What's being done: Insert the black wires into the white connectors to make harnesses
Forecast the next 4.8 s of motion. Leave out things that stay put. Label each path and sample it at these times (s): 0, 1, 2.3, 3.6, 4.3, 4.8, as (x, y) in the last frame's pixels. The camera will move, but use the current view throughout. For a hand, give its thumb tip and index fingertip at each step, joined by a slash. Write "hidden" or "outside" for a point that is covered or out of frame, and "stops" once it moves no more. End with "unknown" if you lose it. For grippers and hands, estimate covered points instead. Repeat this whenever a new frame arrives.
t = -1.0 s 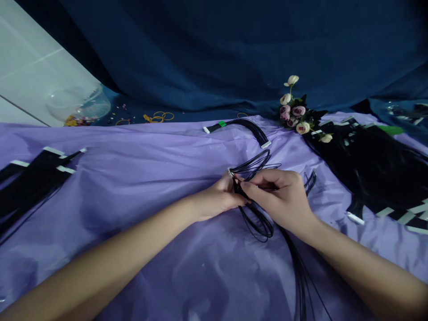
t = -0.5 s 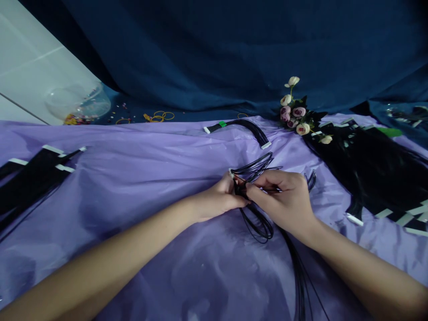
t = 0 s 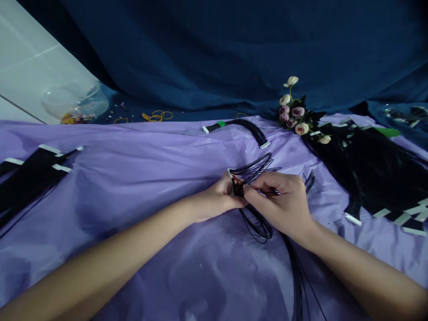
left hand: (252, 209)/(253, 181) (249, 205)/(250, 184) (240, 201)/(240, 179) (238, 202)/(242, 177) stops
right hand: (250, 188)/(255, 200) (246, 184)/(244, 184) (272, 203)/(275, 201) (261, 191)/(259, 189) (257, 199)/(259, 205) (252, 201)/(260, 206)

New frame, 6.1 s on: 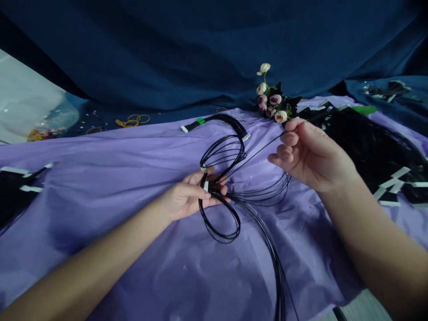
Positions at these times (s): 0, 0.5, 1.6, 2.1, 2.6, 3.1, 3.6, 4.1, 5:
left hand: (210, 200)/(215, 173) (205, 198)/(213, 174) (216, 203)/(219, 182) (225, 208)/(224, 185) (227, 211)/(225, 193) (218, 206)/(220, 183) (211, 200)/(217, 176) (211, 200)/(217, 179) (213, 201)/(221, 176)
right hand: (295, 128)/(283, 130) (303, 124)/(290, 118) (231, 181)/(230, 187) (224, 186)/(231, 195) (221, 186)/(214, 185) (232, 188)/(223, 185) (234, 192)/(228, 185) (239, 175)/(236, 175) (227, 188)/(226, 189)

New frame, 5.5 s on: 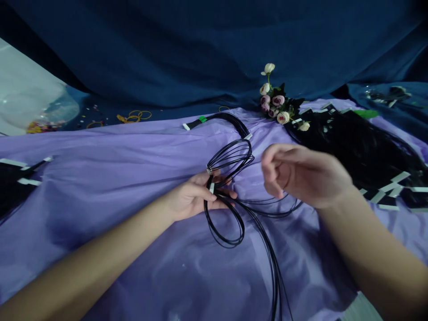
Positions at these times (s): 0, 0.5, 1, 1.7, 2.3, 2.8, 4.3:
left hand: (214, 202)/(225, 176) (215, 201)/(222, 175) (224, 200)/(231, 181) (228, 202)/(232, 184) (231, 203)/(229, 184) (233, 203)/(224, 180) (232, 203)/(227, 182)
right hand: (269, 154)/(260, 165) (330, 116)/(294, 139) (236, 182)/(236, 187) (229, 182)/(233, 191) (226, 184)/(231, 200) (223, 188)/(230, 205) (230, 195)/(231, 197)

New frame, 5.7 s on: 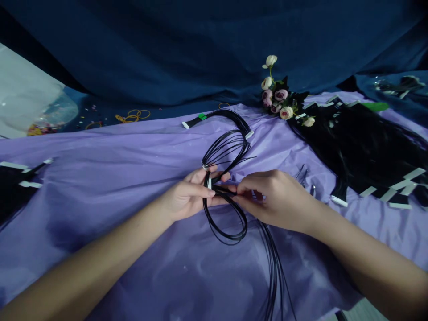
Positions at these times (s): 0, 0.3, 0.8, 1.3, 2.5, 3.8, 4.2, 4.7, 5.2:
left hand: (213, 198)/(218, 171) (214, 197)/(219, 170) (213, 199)/(220, 171) (215, 199)/(223, 170) (222, 198)/(227, 178) (230, 203)/(227, 179) (229, 204)/(224, 180) (230, 202)/(225, 181) (230, 203)/(221, 185)
right hand: (237, 197)/(238, 198) (238, 193)/(240, 192) (242, 193)/(245, 194) (248, 185)/(244, 184) (238, 185)/(231, 186) (229, 183)/(222, 179) (226, 178)/(227, 179) (222, 178)/(226, 183) (220, 179)/(221, 180)

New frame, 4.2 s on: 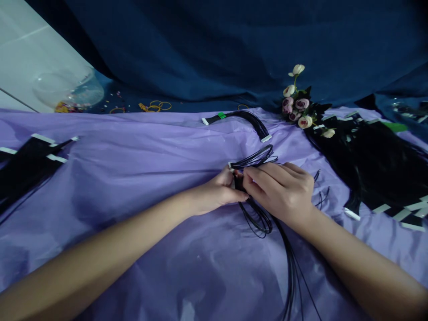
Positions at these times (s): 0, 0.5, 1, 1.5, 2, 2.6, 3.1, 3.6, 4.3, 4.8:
left hand: (250, 199)/(245, 177) (249, 198)/(245, 177) (250, 199)/(242, 181) (250, 200)/(247, 181) (250, 201)/(247, 181) (237, 196)/(238, 174) (236, 193)/(241, 175) (231, 185)/(234, 166) (232, 185)/(235, 166) (232, 188)/(235, 167)
right hand: (250, 174)/(249, 175) (245, 174)/(248, 179) (243, 174)/(244, 176) (243, 174)/(240, 173) (249, 175)/(240, 173) (280, 174)/(290, 181) (276, 162)/(284, 173) (272, 188)/(287, 191) (258, 189)/(252, 185) (259, 186)/(256, 185)

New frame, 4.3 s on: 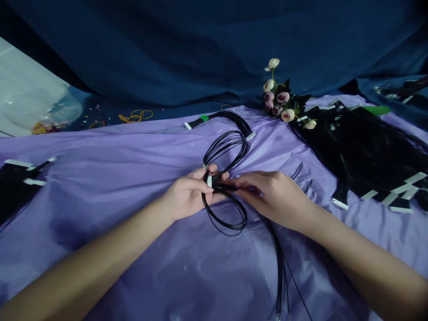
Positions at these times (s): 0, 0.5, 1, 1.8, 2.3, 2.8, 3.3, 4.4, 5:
left hand: (211, 192)/(214, 172) (211, 195)/(214, 173) (212, 197)/(217, 174) (212, 200)/(218, 176) (229, 204)/(229, 185) (229, 207)/(230, 185) (230, 205)/(226, 183) stops
right hand: (241, 192)/(235, 188) (241, 189)/(239, 188) (237, 188)/(235, 188) (320, 124)/(294, 129) (239, 189)/(239, 191) (234, 191)/(234, 196) (232, 193)/(237, 206) (229, 190)/(236, 207) (227, 190)/(236, 209)

